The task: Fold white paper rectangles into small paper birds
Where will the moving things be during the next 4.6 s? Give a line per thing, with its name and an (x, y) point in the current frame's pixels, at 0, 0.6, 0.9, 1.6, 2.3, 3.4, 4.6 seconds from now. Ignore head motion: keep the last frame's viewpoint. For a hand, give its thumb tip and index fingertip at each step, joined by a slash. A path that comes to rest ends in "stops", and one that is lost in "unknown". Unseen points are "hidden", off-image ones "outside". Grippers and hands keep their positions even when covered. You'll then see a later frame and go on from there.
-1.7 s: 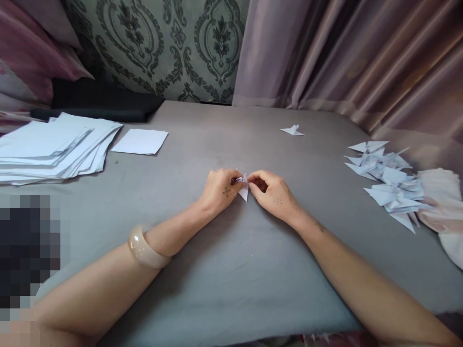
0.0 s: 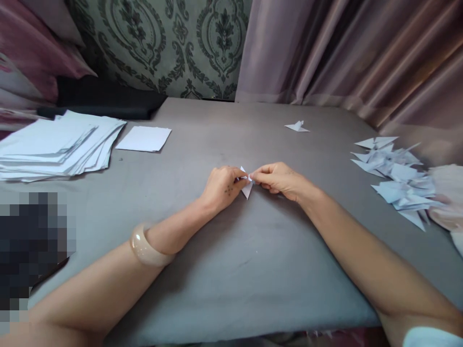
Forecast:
white folded paper bird: (247, 184) (247, 183) (247, 184) (249, 184) (250, 184) (231, 165) (275, 122)
left hand: (247, 181)/(249, 183) (248, 181)/(251, 182) (248, 180)/(251, 183) (248, 181)/(252, 184) (249, 180)/(251, 183) (225, 169)/(223, 168) (273, 126)/(269, 128)
right hand: (250, 180)/(253, 183) (249, 179)/(256, 183) (251, 181)/(256, 184) (256, 180)/(264, 181) (256, 178)/(261, 179) (283, 158)/(280, 166) (280, 163)/(273, 168)

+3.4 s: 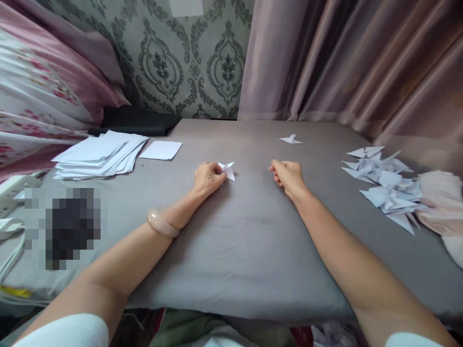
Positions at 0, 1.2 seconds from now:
white folded paper bird: (228, 171) (270, 136)
left hand: (223, 174)/(222, 174) (268, 140)/(265, 141)

